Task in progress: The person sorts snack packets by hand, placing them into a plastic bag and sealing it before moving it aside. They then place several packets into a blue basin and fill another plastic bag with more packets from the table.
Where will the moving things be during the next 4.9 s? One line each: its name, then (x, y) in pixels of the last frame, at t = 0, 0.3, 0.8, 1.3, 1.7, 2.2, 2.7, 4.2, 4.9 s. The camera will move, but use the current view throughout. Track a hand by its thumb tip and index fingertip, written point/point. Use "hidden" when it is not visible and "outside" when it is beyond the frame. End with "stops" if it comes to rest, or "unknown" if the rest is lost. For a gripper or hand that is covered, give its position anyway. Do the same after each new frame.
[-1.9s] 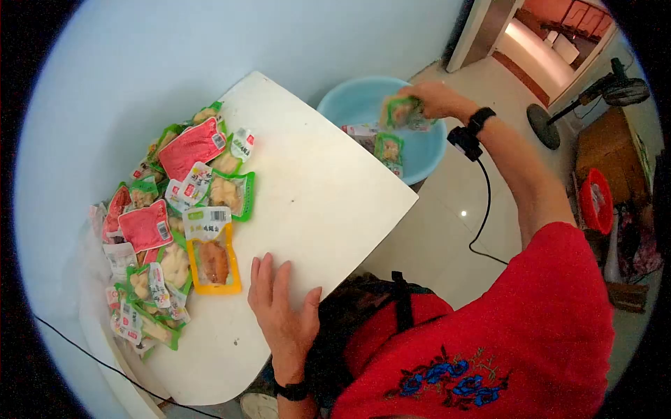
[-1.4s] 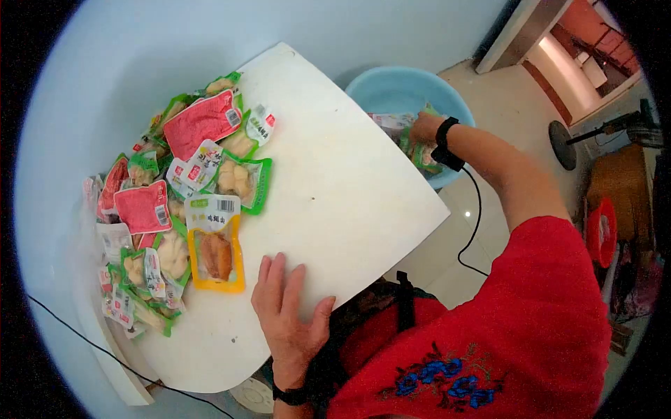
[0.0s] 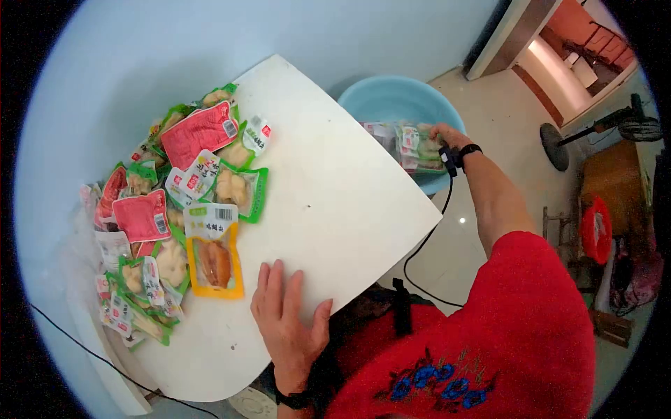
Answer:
clear bag filled with snack packets: (419, 147) (418, 146) (410, 146) (405, 146) (404, 135) hidden hidden hidden hidden
clear zip bag with red seal: hidden hidden hidden hidden hidden hidden hidden (77, 300) (152, 350)
left hand: (318, 304)/(297, 275) (319, 302)/(299, 275) (321, 300)/(300, 273) (318, 300)/(298, 272) (321, 302)/(299, 276) (225, 339)/(201, 328) (172, 367)/(161, 363) (171, 367)/(161, 364) (162, 389)/(160, 366)
right hand: (432, 129)/(435, 134) (424, 135)/(427, 140) (411, 147)/(419, 142) (407, 143)/(414, 137) (400, 174)/(399, 148) (361, 67)/(361, 64) (130, 361)/(109, 358) (65, 288)/(71, 288) (112, 296)/(115, 305)

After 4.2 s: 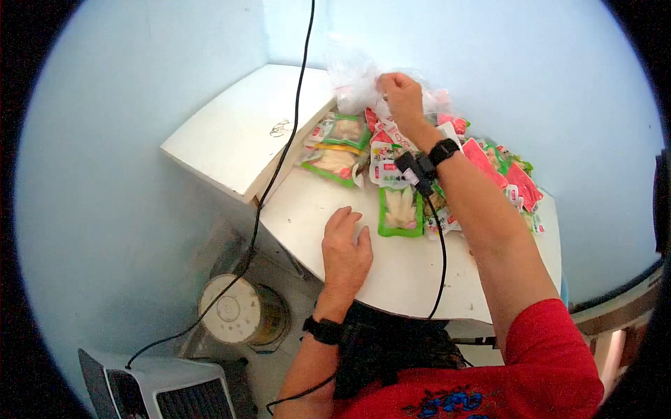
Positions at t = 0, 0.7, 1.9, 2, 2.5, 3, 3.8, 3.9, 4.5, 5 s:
clear zip bag with red seal: (365, 92) (413, 210) (415, 240) (401, 234) (391, 227) (389, 230) (394, 235) (394, 235) (413, 234) (429, 231)
left hand: (363, 229)/(357, 215) (346, 224)/(355, 214) (357, 250)/(348, 225) (331, 233)/(319, 208) (335, 217)/(312, 190) (292, 233)/(285, 222) (431, 256)/(426, 256) (427, 255)/(423, 256) (410, 239)/(405, 245) (415, 239)/(412, 243)
right hand: (382, 78)/(376, 85) (468, 166)/(454, 167) (457, 177)/(446, 193) (451, 185)/(447, 201) (436, 208)/(437, 207) (435, 208)/(437, 218) (433, 223)/(430, 232) (435, 227)/(428, 230) (436, 249)/(426, 244) (460, 237)/(475, 223)

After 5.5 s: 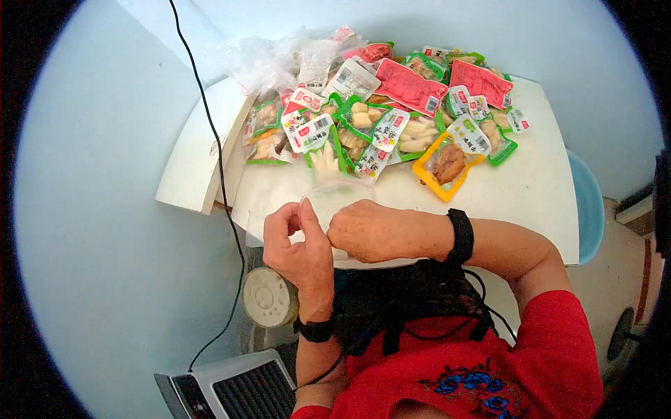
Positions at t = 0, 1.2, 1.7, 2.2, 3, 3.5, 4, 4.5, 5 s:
clear zip bag with red seal: (320, 197) (299, 198) (300, 201) (279, 211) (283, 217) (283, 216) (273, 222) (276, 219) (287, 215)
small green snack packet: (373, 120) (373, 120) (373, 120) (373, 120) (398, 126) (389, 201) (307, 208) (295, 218) (286, 229)
left hand: (304, 203)/(300, 209) (328, 233)/(307, 192) (328, 234)/(307, 193) (326, 234)/(305, 195) (328, 234)/(306, 197) (334, 235)/(310, 193) (344, 235)/(329, 200) (343, 241)/(329, 203) (342, 240)/(322, 200)
right hand: (353, 248)/(349, 242) (360, 234)/(355, 219) (399, 191)/(396, 181) (383, 169)/(379, 161) (418, 114)/(427, 138) (407, 192)/(398, 195) (330, 207)/(319, 204) (321, 220)/(317, 212) (335, 222)/(339, 222)

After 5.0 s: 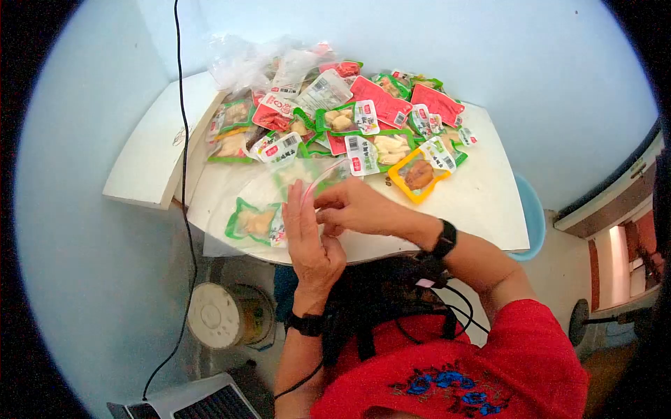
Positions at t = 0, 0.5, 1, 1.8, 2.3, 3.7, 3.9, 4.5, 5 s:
clear zip bag with red seal: (267, 204) (269, 202) (271, 202) (257, 217) (262, 212) (257, 213) (261, 213) (262, 217) (264, 212)
small green snack packet: (260, 223) (260, 221) (261, 221) (254, 227) (256, 224) (245, 230) (247, 230) (246, 233) (252, 229)
small green snack packet: (348, 118) (345, 119) (344, 121) (361, 113) (373, 202) (261, 194) (264, 193) (263, 195) (270, 192)
light green packet of long white pieces: (289, 166) (289, 166) (289, 166) (289, 166) (289, 166) (289, 166) (289, 166) (284, 160) (379, 126)
left hand: (321, 233)/(308, 188) (319, 234)/(309, 189) (321, 233)/(312, 187) (319, 236)/(315, 187) (321, 238)/(315, 183) (313, 250)/(304, 204) (312, 250)/(307, 205) (312, 256)/(308, 217) (316, 251)/(307, 206)
right hand: (316, 214)/(316, 216) (361, 116)/(376, 102) (363, 123)/(370, 103) (375, 104)/(372, 96) (399, 190)/(381, 177) (326, 236)/(334, 239) (317, 158)/(320, 164) (289, 158)/(280, 144) (401, 115)/(395, 105)

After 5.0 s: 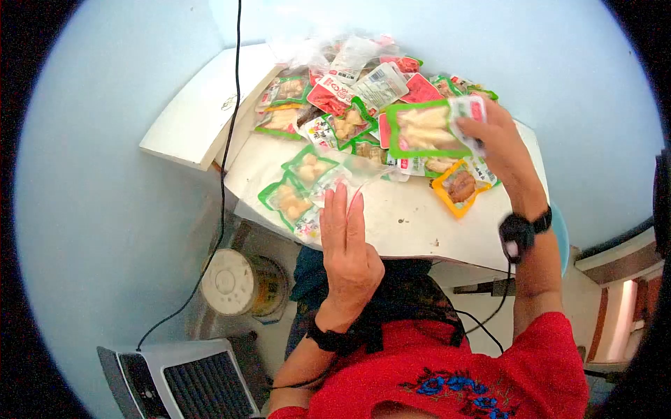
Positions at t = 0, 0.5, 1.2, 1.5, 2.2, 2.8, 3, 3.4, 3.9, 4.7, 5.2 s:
clear zip bag with red seal: (309, 191) (312, 196) (302, 201) (299, 200) (340, 193) (318, 194) (311, 193) (313, 196) (312, 191) (318, 197) (320, 205)
small green snack packet: (318, 172) (320, 173) (312, 173) (308, 173) (339, 167) (323, 167) (316, 167) (306, 167) hidden hidden hidden
light green packet of long white pieces: (435, 128) (404, 219) (293, 198) (287, 203) (307, 199) (294, 199) (290, 198) (285, 200) (278, 201) stops
yellow snack packet: (462, 184) (462, 184) (462, 184) (462, 184) (468, 181) (481, 181) (441, 215) (370, 206) (309, 172) (295, 170) (302, 171)
left hand: (352, 239)/(354, 193) (360, 241)/(358, 190) (359, 252)/(354, 197) (354, 255)/(351, 197) (360, 234)/(365, 196) (355, 237)/(366, 193) (356, 239)/(369, 193) (357, 244)/(366, 197) (365, 243)/(374, 199) (379, 254)/(384, 219) (348, 254)/(317, 212)
right hand: (458, 122)/(453, 111) (432, 218)/(417, 200) (339, 196)/(323, 199) (331, 200)/(323, 206) (477, 177)/(486, 145) (501, 170)/(498, 162) (476, 205)/(462, 197) (407, 215)/(389, 196) (349, 178)/(328, 166) (319, 211)/(313, 206) (312, 196)/(318, 205)

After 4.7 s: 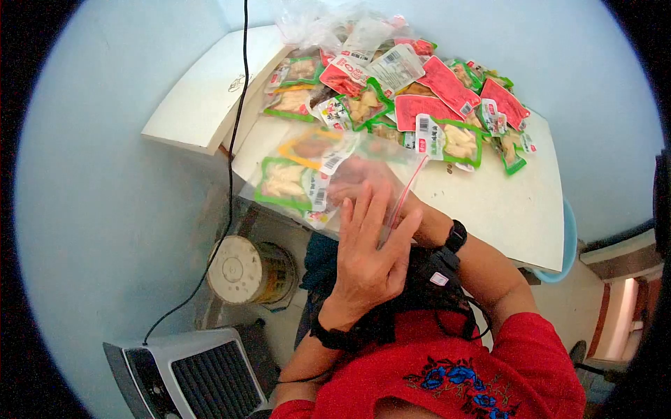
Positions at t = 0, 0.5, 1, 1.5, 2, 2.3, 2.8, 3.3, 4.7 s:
clear zip bag with red seal: (335, 180) (337, 189) (356, 195) (362, 198) (366, 203) (368, 206) (370, 221) (378, 334) (359, 297)
light green packet of long white pieces: (292, 185) (292, 186) (309, 193) (314, 191) (315, 189) (316, 195) (337, 279) (361, 360) hidden
yellow snack packet: (318, 150) (322, 152) (339, 159) (346, 159) (352, 163) (360, 169) (391, 281) (413, 380) hidden
left hand: (401, 241)/(409, 204) (365, 241)/(335, 196) (360, 231)/(372, 206) (353, 231)/(367, 207) (342, 239)/(352, 208) (368, 239)/(369, 211) (329, 240)/(335, 208) (320, 328)/(335, 306) (342, 324)/(327, 303)
right hand: (336, 196)/(329, 191) (329, 179)/(334, 188) (359, 205)/(353, 204) (373, 213)/(360, 196) (460, 227)/(451, 218) (454, 205)/(444, 183) (461, 187)/(465, 181) (453, 288)/(443, 287) (404, 254)/(403, 254)

